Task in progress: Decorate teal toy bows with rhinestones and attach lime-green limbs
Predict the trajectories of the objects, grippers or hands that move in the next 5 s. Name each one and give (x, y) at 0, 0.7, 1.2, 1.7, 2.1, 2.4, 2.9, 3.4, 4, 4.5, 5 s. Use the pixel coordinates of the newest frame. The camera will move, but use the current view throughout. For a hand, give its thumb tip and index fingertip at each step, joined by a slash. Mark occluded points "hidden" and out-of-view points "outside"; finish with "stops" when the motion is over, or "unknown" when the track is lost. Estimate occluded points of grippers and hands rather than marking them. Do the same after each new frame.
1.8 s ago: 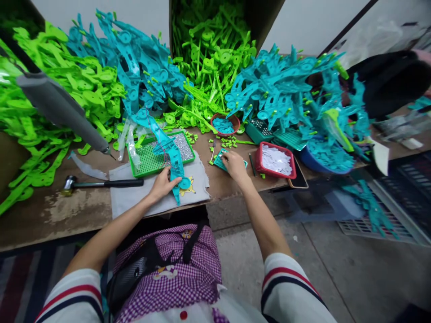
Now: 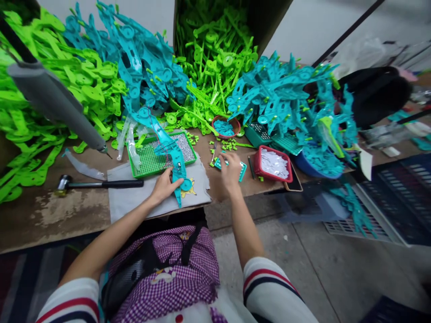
teal toy bow body: (168, 146) (168, 145) (167, 145) (183, 154) (175, 189) (168, 189) stops
thin red wire: (165, 148) (165, 148) (165, 148) (181, 156) (176, 190) (173, 207) (174, 200) (177, 199) (184, 191) (190, 199) (183, 197)
left hand: (183, 179)/(177, 169) (183, 179)/(178, 169) (184, 179)/(178, 169) (189, 198)/(191, 180) (175, 223)/(182, 215) (169, 216)/(170, 206) (174, 203)/(173, 200) (171, 203)/(178, 201) (161, 213)/(167, 206) (138, 188)/(142, 187) (132, 177)/(141, 179)
right hand: (214, 156)/(211, 154) (179, 166)/(176, 166) (183, 174)/(178, 164) (192, 165)/(193, 152) (191, 185)/(180, 176) (194, 186)/(189, 178) (175, 199)/(173, 199) (176, 199)/(176, 202) (196, 158)/(195, 166) (243, 177)/(234, 182) (238, 179)/(239, 188)

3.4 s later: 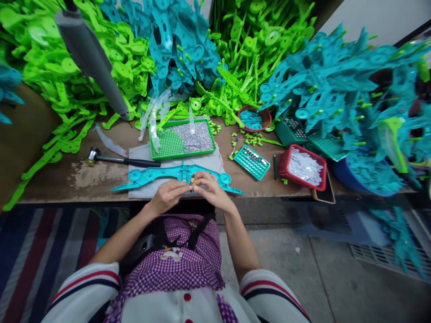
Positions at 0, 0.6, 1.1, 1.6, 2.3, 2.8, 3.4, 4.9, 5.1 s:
thin red wire: (191, 186) (199, 179) (204, 189) (198, 185) (162, 173) (170, 182) (193, 193) (174, 200) (193, 186)
left hand: (185, 188)/(192, 188) (174, 196)/(181, 191) (156, 169)/(159, 169) (152, 157)/(160, 160) (115, 170)/(113, 170) (162, 185)/(158, 191) (185, 219)/(194, 216) (162, 189)/(164, 186) (170, 186)/(167, 175)
right hand: (190, 186)/(189, 188) (217, 147)/(214, 157) (267, 176)/(254, 179) (261, 177)/(259, 186) (189, 170)/(185, 169) (186, 193)/(184, 173) (182, 221)/(182, 224) (180, 203)/(179, 203) (200, 174)/(196, 175)

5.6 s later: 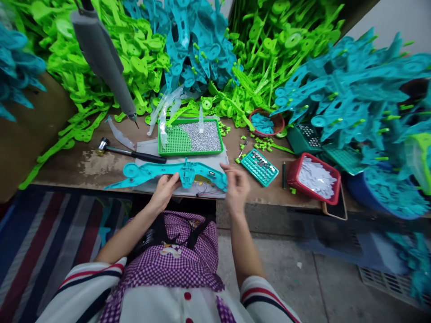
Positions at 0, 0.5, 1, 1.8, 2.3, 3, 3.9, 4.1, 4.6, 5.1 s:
thin red wire: (200, 186) (192, 183) (187, 179) (186, 177) (185, 171) (180, 168) (180, 169) stops
left hand: (182, 172)/(180, 176) (179, 171)/(177, 174) (179, 171)/(179, 173) (178, 177)/(177, 181) (181, 173)/(180, 175) (169, 171)/(166, 173) (169, 172)/(166, 174) (164, 173)/(163, 173) (141, 158)/(138, 161) (138, 164)/(132, 166)
right hand: (231, 173)/(225, 174) (199, 177)/(199, 182) (194, 174)/(196, 178) (189, 173)/(188, 175) (189, 174)/(188, 175) (187, 174)/(183, 171) (187, 179)/(183, 181) (192, 180)/(185, 175) (209, 179)/(206, 175) (197, 182)/(197, 185)

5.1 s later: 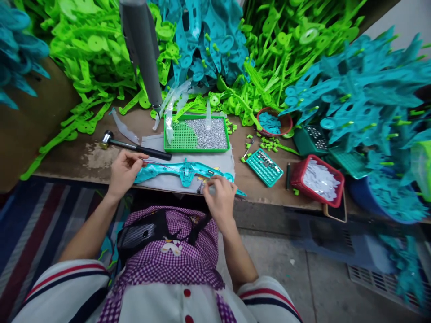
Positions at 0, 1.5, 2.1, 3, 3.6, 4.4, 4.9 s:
lime-green bow limb: hidden hidden hidden hidden hidden (126, 148) (169, 161)
left hand: (143, 159)/(136, 161) (102, 157)/(104, 157) (103, 156)/(105, 156) (78, 146)/(83, 141) (132, 106)/(133, 104) (98, 163)/(99, 162) (132, 145)/(135, 145)
right hand: (202, 180)/(201, 182) (219, 186)/(222, 183) (214, 158)/(215, 162) (216, 157)/(217, 145) (171, 184)/(165, 180) (136, 156)/(130, 134) (180, 171)/(181, 163)

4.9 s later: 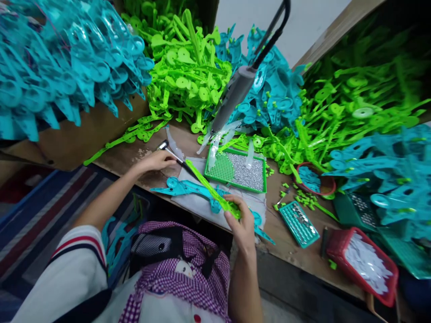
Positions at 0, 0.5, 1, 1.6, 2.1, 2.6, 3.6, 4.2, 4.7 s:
lime-green bow limb: (212, 191) (177, 163) (166, 170) (162, 176) (168, 174) (171, 176) (167, 176) stops
small black-handled hammer: (181, 161) (187, 155) stops
left hand: (177, 162)/(177, 161) (155, 176)/(156, 177) (159, 196)/(162, 197) (162, 201)/(165, 203) (163, 202)/(166, 204) (163, 202)/(166, 205) (160, 191)/(162, 193) (158, 217)/(152, 202) (158, 200)/(165, 196)
right hand: (221, 205)/(222, 196) (180, 173)/(187, 170) (170, 190)/(170, 171) (173, 197)/(171, 178) (175, 195)/(174, 178) (170, 194)/(173, 182) (188, 183)/(186, 184) (167, 172)/(171, 177) (166, 161)/(167, 165)

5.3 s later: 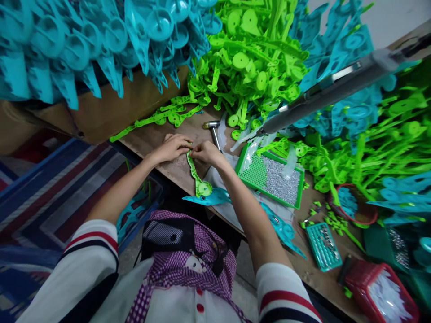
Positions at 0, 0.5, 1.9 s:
right hand: (190, 155)/(194, 157) (191, 154)/(194, 158) (190, 168)/(191, 167)

